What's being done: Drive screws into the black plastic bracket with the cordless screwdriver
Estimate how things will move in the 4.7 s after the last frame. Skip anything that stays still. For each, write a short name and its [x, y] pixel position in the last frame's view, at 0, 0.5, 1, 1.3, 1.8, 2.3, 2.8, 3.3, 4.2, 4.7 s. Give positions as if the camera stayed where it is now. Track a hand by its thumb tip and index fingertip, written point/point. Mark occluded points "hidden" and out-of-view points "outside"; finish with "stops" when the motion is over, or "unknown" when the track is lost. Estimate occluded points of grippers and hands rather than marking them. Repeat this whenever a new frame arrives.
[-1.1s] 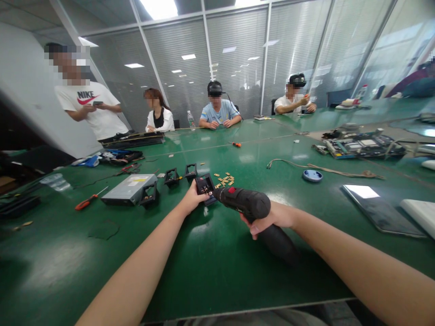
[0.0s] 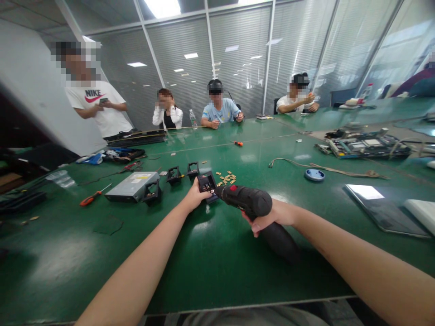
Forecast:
black and red cordless screwdriver: [258, 209] [257, 210] [257, 209] [257, 210] [252, 219] [253, 220] [258, 217] [257, 216] [259, 210] [257, 213]
left hand: [212, 194]/[207, 178] [212, 194]/[206, 177] [200, 177]/[205, 175] [206, 179]/[208, 179] [208, 187]/[206, 187] [207, 186]/[206, 182] [207, 186]/[205, 181] [207, 186]/[205, 181] [208, 188]/[208, 178] [210, 192]/[208, 178]
right hand: [253, 234]/[249, 220] [252, 236]/[247, 220] [253, 236]/[246, 219] [254, 236]/[249, 221] [251, 249]/[245, 230] [254, 249]/[250, 232] [257, 246]/[256, 234] [256, 245]/[255, 231] [252, 234]/[246, 222] [251, 237]/[244, 222]

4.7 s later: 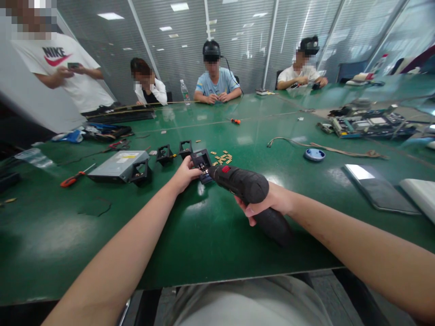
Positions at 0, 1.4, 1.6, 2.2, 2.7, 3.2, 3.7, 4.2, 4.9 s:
right hand: [246, 218]/[239, 204] [243, 217]/[221, 207] [246, 214]/[227, 209] [245, 217]/[228, 211] [246, 216]/[224, 208] [248, 215]/[223, 203] [247, 217]/[230, 210] stops

